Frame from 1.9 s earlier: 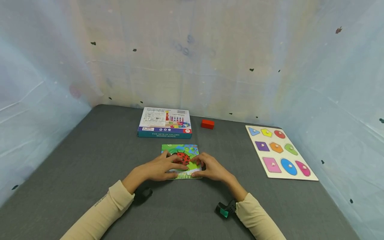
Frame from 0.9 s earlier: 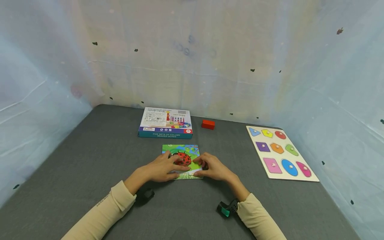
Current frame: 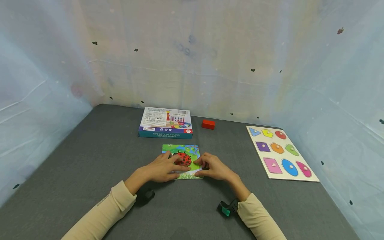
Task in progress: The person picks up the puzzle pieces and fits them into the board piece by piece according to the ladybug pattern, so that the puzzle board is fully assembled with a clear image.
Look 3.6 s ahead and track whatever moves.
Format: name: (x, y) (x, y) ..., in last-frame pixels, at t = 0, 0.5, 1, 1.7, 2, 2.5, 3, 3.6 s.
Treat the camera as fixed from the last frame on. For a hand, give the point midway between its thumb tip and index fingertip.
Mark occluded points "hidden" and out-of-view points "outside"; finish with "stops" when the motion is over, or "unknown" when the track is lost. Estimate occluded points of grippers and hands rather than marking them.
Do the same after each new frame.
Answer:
left hand: (181, 173) (182, 173) (180, 172) (177, 168) (175, 170) stops

